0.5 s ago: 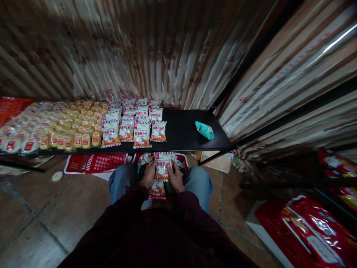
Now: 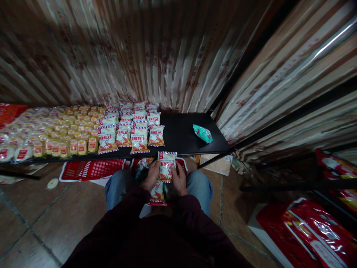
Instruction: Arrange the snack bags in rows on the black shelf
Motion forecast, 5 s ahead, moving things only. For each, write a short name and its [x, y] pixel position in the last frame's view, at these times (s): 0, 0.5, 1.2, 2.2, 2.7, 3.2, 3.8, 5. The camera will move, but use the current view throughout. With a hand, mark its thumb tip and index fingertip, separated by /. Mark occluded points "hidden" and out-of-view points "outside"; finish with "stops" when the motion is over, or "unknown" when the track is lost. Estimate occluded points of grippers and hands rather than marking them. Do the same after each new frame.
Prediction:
white and orange snack bag with striped edges: [166, 167] [170, 159] [172, 160] [165, 161] [173, 155] [179, 146] [179, 138] [174, 118]
right hand: [173, 166]/[173, 161] [177, 158]/[177, 152] [181, 161]/[179, 155] [177, 165]/[172, 160] [176, 165]/[181, 151] [184, 154]/[184, 148] [185, 140]/[186, 138] [176, 120]/[178, 117]

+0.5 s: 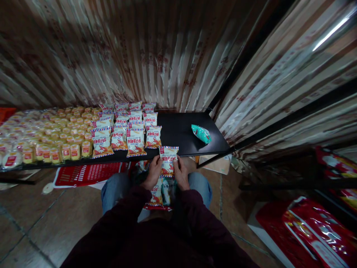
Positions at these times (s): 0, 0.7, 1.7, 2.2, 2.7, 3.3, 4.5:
white and orange snack bag with striped edges: [168, 162] [169, 163] [162, 164] [170, 158] [176, 148] [177, 140] [171, 118]
right hand: [175, 160]/[174, 154] [179, 164]/[177, 157] [174, 169]/[170, 163] [173, 169]/[179, 154] [181, 157]/[182, 150] [183, 142]/[184, 139] [174, 120]/[175, 117]

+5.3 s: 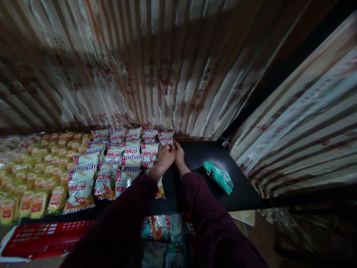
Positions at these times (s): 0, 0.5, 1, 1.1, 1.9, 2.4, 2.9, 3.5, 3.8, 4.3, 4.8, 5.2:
left hand: [171, 150]/[170, 146] [169, 153]/[170, 145] [169, 151]/[169, 147] [168, 150]/[169, 147] [172, 159]/[174, 152] [185, 184]/[185, 172] [173, 238]/[178, 229] [149, 264]/[156, 250] outside/[152, 255] outside outside/[151, 259] [139, 256]/[142, 250]
right hand: [171, 144]/[172, 141] [169, 145]/[171, 142] [168, 147]/[173, 141] [168, 147]/[171, 142] [172, 158]/[170, 151] [176, 181]/[174, 173] [176, 234]/[172, 217] [159, 266]/[149, 254] outside/[148, 252] outside/[146, 261] unknown

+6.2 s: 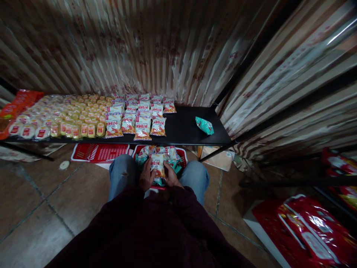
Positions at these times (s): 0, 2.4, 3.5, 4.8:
white and orange snack bag with striped edges: [158, 166] [153, 164] [159, 168] [176, 147]
left hand: [154, 170]/[152, 159] [151, 166]/[151, 160] [156, 169]/[156, 163] [174, 151]/[173, 147]
right hand: [163, 162]/[160, 162] [162, 163]/[158, 163] [162, 165]/[161, 160] [181, 150]/[181, 147]

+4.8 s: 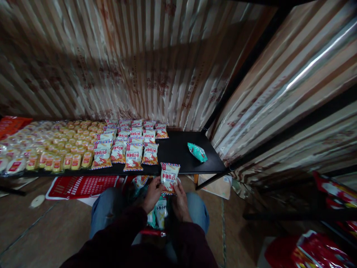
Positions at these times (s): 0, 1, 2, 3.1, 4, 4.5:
white and orange snack bag with striped edges: [169, 178] [171, 153] [166, 141] [164, 139] stops
left hand: [166, 184]/[165, 179] [169, 160]/[167, 155] [168, 153]/[166, 145] [168, 156]/[164, 147] [168, 166]/[169, 157] [166, 187]/[170, 174]
right hand: [174, 184]/[174, 178] [177, 156]/[176, 154] [171, 144]/[172, 143] [168, 143]/[169, 142] [168, 152]/[170, 147] [170, 173]/[167, 167]

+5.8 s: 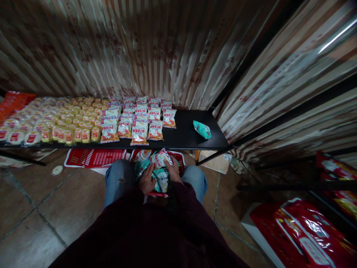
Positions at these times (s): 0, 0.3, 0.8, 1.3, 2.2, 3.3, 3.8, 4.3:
white and orange snack bag with striped edges: [162, 159] [164, 158] [161, 161] [164, 160] [160, 166] [151, 165] [156, 174] [156, 172]
right hand: [165, 161]/[167, 157] [172, 158]/[169, 156] [168, 159]/[167, 154] [169, 158]/[166, 154] [162, 167]/[159, 163] [159, 170]/[160, 164] [166, 164]/[166, 163] [165, 165]/[169, 161]

